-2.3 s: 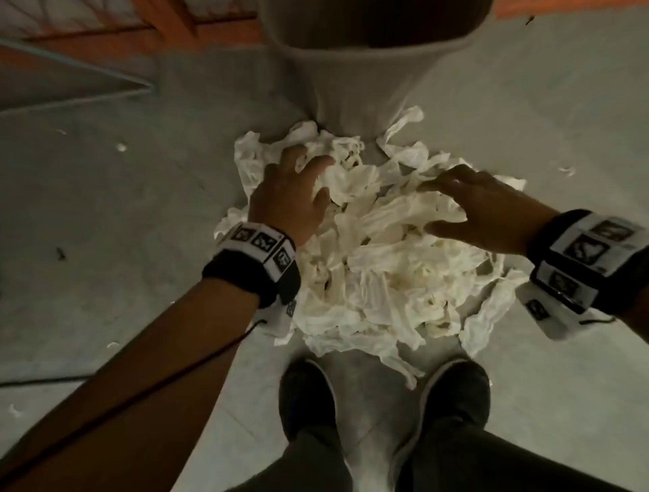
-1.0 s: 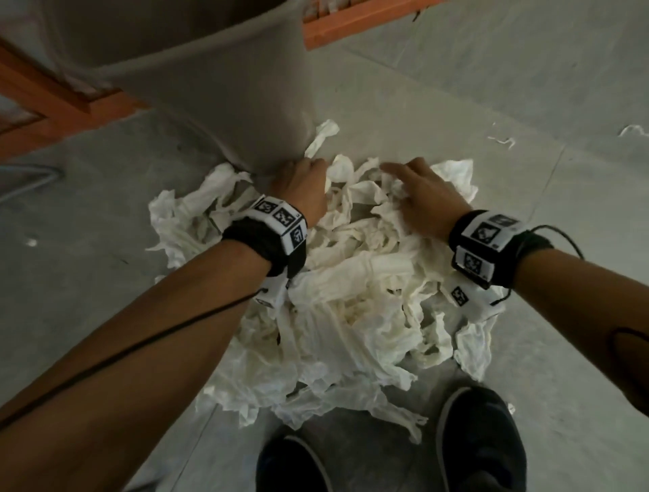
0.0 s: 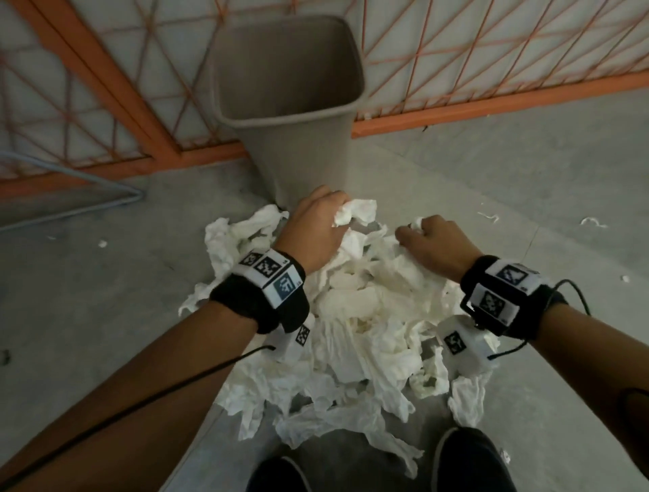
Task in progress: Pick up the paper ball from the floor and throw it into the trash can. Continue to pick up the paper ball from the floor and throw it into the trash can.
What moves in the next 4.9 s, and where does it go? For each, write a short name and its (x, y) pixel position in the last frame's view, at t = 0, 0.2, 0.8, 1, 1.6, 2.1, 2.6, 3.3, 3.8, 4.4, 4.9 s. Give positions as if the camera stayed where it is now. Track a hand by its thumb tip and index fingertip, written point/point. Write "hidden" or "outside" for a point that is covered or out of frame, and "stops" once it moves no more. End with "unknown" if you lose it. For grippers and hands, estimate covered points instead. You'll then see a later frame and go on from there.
bunch of crumpled white paper strips: (373, 235) (367, 184) outside (312, 81) hidden hidden hidden hidden hidden hidden hidden
bunch of crumpled white paper strips: hidden hidden hidden hidden hidden (366, 247) (373, 278) (347, 294) (347, 270) (298, 21) (294, 77)
left hand: (350, 217)/(345, 213) (364, 141)/(342, 160) outside (296, 62)/(295, 44) (365, 198)/(388, 189) (355, 236)/(356, 236) (369, 301)/(360, 270) (353, 329)/(329, 281) (314, 273)/(335, 249) outside (276, 73)/(281, 35)
right hand: (398, 225)/(413, 248) (374, 134)/(388, 183) outside (281, 18)/(277, 39) (414, 193)/(401, 190) (395, 256)/(380, 253) (382, 294)/(391, 269) (358, 344)/(360, 287) (371, 257)/(370, 246) outside (290, 48)/(274, 35)

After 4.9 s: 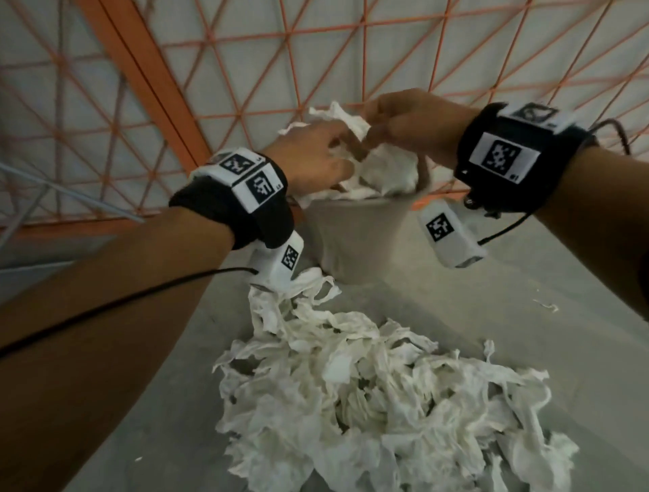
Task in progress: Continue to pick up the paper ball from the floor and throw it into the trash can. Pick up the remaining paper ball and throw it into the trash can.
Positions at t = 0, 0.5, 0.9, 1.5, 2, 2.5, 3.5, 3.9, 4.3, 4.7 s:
bunch of crumpled white paper strips: (360, 162) (349, 185) (349, 185) (349, 185) (349, 185) hidden hidden hidden hidden hidden
bunch of crumpled white paper strips: hidden hidden (334, 333) (363, 329) (370, 341) (363, 200) (361, 185) (366, 180) (378, 179) (362, 196)
left hand: (351, 163)/(358, 132) (297, 271)/(283, 251) (317, 320)/(320, 287) (361, 317)/(343, 297) (364, 317)/(364, 288) (386, 124)/(369, 95) (364, 172)/(360, 152) (395, 227)/(401, 209) (381, 148)/(367, 145) (311, 195)/(318, 193)
right hand: (366, 145)/(354, 133) (439, 218)/(426, 212) (373, 383)/(350, 342) (377, 317)/(375, 314) (363, 325)/(357, 309) (384, 139)/(366, 82) (375, 165)/(358, 159) (445, 160)/(433, 147) (428, 353)/(433, 335) (417, 404)/(426, 370)

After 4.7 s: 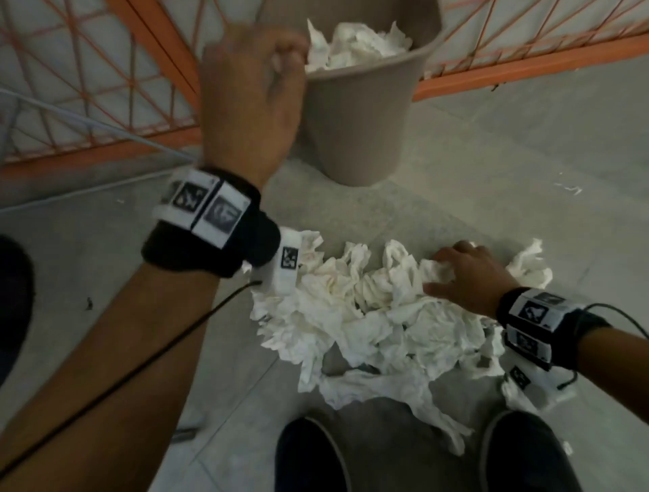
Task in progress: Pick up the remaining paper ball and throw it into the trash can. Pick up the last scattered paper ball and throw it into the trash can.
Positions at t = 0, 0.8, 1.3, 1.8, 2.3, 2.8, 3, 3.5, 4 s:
bunch of crumpled white paper strips: (350, 294) (353, 277) (374, 273) (376, 249) (402, 237) (407, 83) outside outside (351, 43)
left hand: (290, 52)/(300, 55) (301, 215)/(317, 201) (346, 262)/(348, 238) (358, 190)/(343, 177) (389, 202)/(402, 161) (434, 54)/outside outside outside (359, 17)/(364, 8)
right hand: (422, 289)/(433, 261) (410, 251)/(410, 250) (405, 287)/(407, 277) (414, 219)/(420, 222) (415, 182)/(411, 173) outside outside outside (374, 10)/(382, 26)

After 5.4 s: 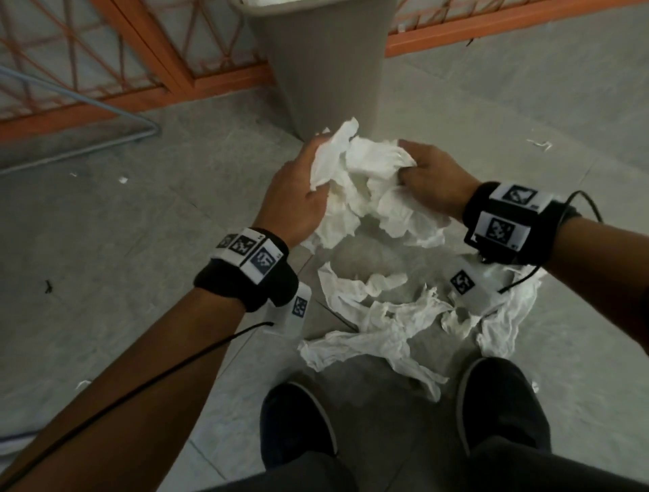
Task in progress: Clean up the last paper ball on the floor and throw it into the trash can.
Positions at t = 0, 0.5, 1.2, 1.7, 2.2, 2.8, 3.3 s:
bunch of crumpled white paper strips: (373, 198) (381, 291) (405, 295) (437, 275) (409, 270) (384, 5) outside
left hand: (323, 180)/(331, 141) (352, 296)/(348, 268) (373, 310)/(368, 282) (428, 286)/(426, 258) (392, 276)/(410, 262) outside outside
right hand: (406, 171)/(382, 167) (399, 259)/(423, 272) (453, 312)/(444, 280) (490, 245)/(486, 242) (516, 299)/(504, 282) outside outside

